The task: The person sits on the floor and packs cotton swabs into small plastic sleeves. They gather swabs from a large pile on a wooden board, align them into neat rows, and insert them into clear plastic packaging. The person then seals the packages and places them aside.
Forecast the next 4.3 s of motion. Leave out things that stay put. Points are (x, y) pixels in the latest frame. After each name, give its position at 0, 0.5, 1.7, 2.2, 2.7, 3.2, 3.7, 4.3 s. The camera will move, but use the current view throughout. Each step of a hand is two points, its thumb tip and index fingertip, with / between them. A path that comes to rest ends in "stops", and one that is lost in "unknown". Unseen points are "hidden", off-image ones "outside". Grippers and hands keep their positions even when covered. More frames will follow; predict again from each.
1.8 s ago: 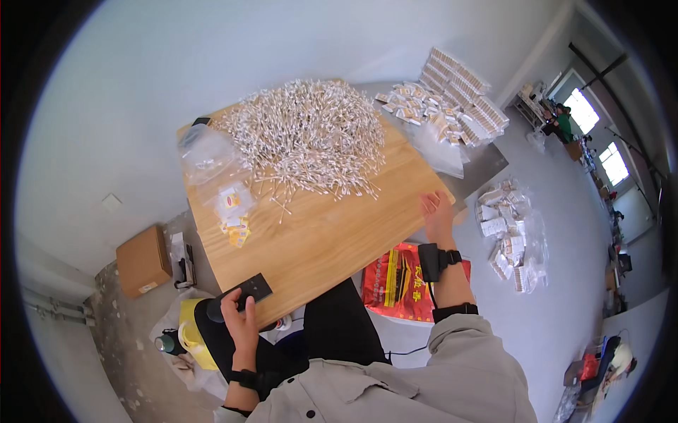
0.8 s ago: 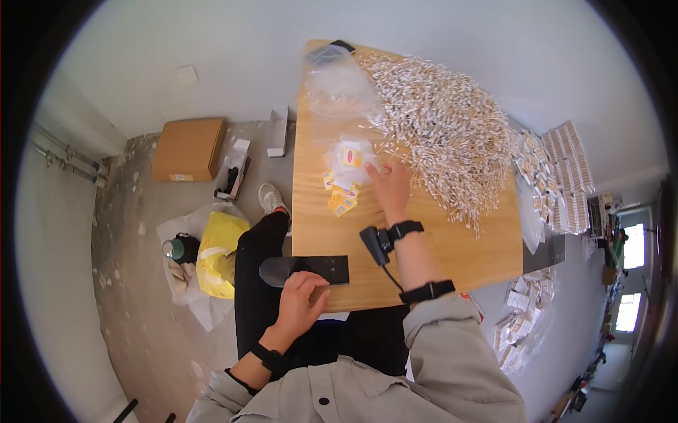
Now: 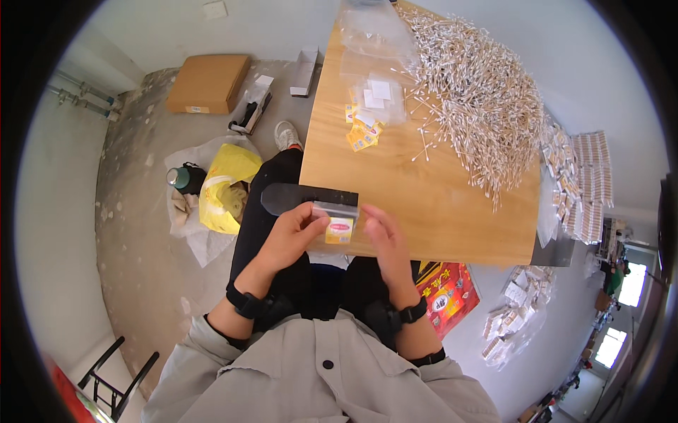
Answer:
clear plastic sleeve: (337, 223) (334, 220) (330, 245) (329, 235) (339, 231) (325, 229) (315, 240) (251, 212)
yellow label card: (339, 229) hidden hidden (323, 237) (336, 231) (337, 227) (318, 240) (355, 221)
left hand: (326, 219)/(326, 221) (330, 221)/(323, 224) (318, 233)/(313, 243) (312, 211)/(307, 208) (332, 233)/(333, 231) (302, 215)/(297, 219) (322, 261)/(326, 220) (257, 227)/(251, 193)
right hand: (363, 224)/(365, 207) (344, 226)/(347, 224) (336, 234)/(336, 232) (353, 236)/(340, 231) (348, 231)/(347, 229) (348, 228)/(346, 228) (326, 238)/(328, 236) (367, 219)/(361, 219)

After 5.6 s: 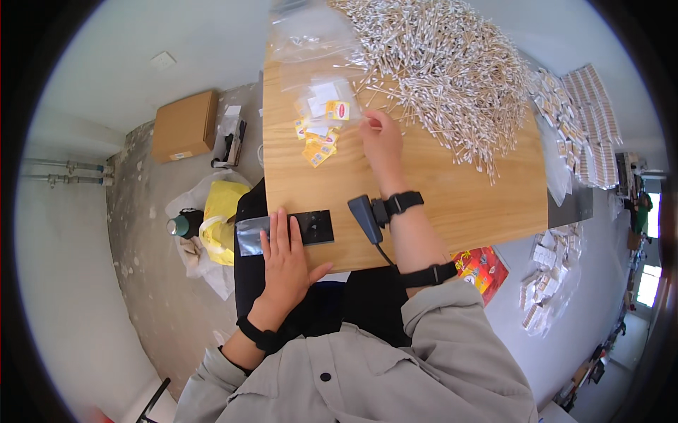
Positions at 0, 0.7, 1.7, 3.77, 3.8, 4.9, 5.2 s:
left hand: (325, 265)/(292, 217) (388, 216)/(379, 176) (388, 218)/(380, 191) (379, 218)/(359, 177) (378, 218)/(357, 177) (390, 233)/(375, 181) (388, 237)/(378, 180)
right hand: (363, 123)/(371, 116) (389, 131)/(396, 116) (359, 96)/(382, 89) (409, 185)/(409, 179) (410, 184)/(411, 178) (404, 203)/(406, 199) (397, 193)/(402, 186)

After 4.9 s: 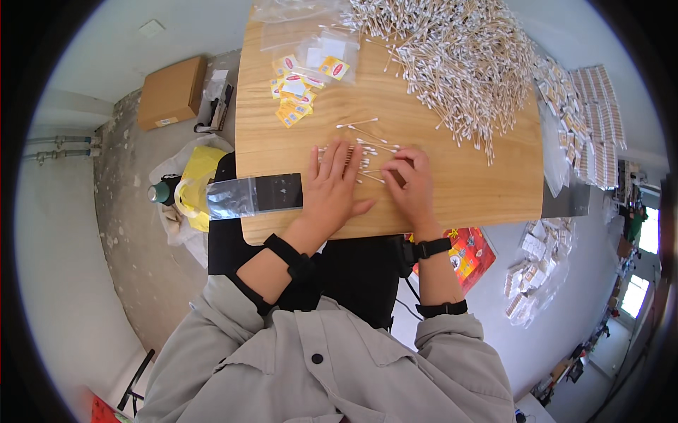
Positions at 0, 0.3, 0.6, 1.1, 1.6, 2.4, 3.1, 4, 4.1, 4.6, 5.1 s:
bunch of cotton swabs: (358, 161) (356, 162) (357, 165) (354, 168) (355, 169) (351, 168) (352, 163) (345, 171) (342, 172) (338, 175) (325, 179)
left hand: (369, 202)/(355, 145) (366, 206)/(357, 144) (370, 213)/(358, 150) (366, 216)/(357, 152) (368, 215)/(356, 146) (354, 188)/(329, 138) (355, 186)/(339, 140) (354, 210)/(335, 153) (351, 213)/(332, 157) (351, 214)/(328, 158) (341, 216)/(315, 160)
right hand: (385, 171)/(387, 166) (378, 159)/(384, 152) (380, 152)/(383, 146) (379, 141)/(382, 138) (377, 147)/(374, 142) (402, 159)/(389, 140) (406, 154)/(391, 135) (381, 157)/(372, 139) (375, 163)/(365, 143) (362, 154)/(363, 144) (346, 162)/(336, 144)

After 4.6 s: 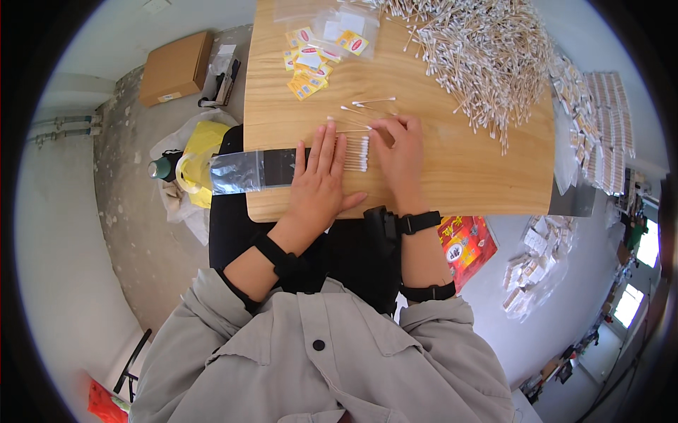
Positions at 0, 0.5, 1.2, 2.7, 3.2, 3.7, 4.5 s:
bunch of cotton swabs: (351, 153) (337, 157) (307, 165) (292, 164) (290, 164) (287, 165) (267, 168)
left hand: (361, 194)/(341, 134) (350, 195)/(327, 137) (329, 206)/(293, 146) (297, 186)/(261, 147) (271, 173)/(257, 166) (264, 169)/(255, 170) (230, 158)/(205, 152)
right hand: (376, 133)/(378, 123) (360, 139)/(350, 121) (331, 133)/(339, 112) (317, 133)/(316, 108) (313, 131)/(313, 107) (309, 131)/(312, 107) (286, 133)/(287, 109)

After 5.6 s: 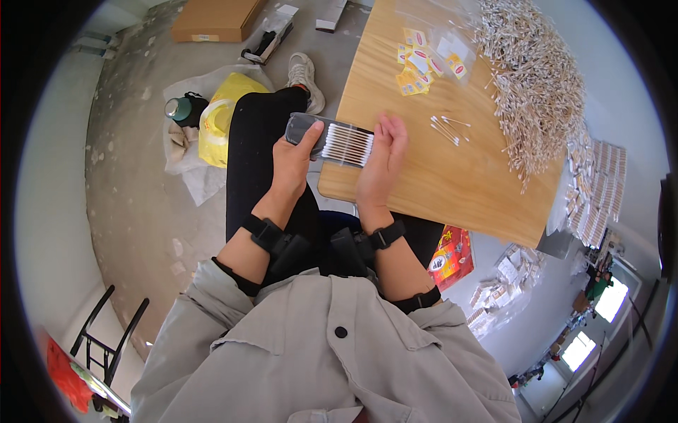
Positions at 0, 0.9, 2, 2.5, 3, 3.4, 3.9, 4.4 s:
bunch of cotton swabs: (347, 145) (335, 144) (336, 143) (335, 142) (336, 143) (335, 144) stops
yellow label card: (408, 84) (408, 84) (420, 121) (370, 145) (346, 148) (337, 143) (335, 142) (332, 142)
left hand: (318, 123)/(319, 129) (284, 114)/(302, 119) (290, 112)/(306, 118) (310, 121)/(316, 124) (312, 123)/(316, 124) (311, 121)/(316, 124) (309, 118)/(312, 123) (381, 167)/(392, 126)
right hand: (383, 132)/(389, 116) (397, 98)/(424, 87) (427, 121)/(428, 119) (379, 149)/(389, 144) (355, 151)/(365, 148) (361, 136)/(371, 130) (366, 131)/(371, 111) (458, 134)/(457, 126)

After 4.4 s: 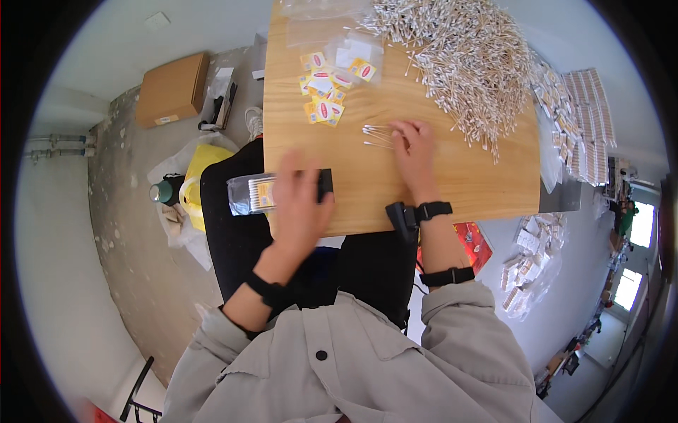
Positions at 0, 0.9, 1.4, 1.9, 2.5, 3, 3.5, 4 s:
small bunch of cotton swabs: (381, 135) (375, 180) (378, 183) (378, 182) (379, 184) (380, 184) (375, 172) (377, 171)
left hand: (323, 197)/(313, 158) (377, 207)/(371, 167) (380, 207)/(373, 166) stops
right hand: (396, 134)/(393, 126) (410, 137)/(414, 127) (415, 122)/(419, 114) (431, 165)/(440, 150) (400, 146)/(418, 132) (417, 134)/(422, 125) (391, 154)/(390, 142) (412, 116)/(418, 109)

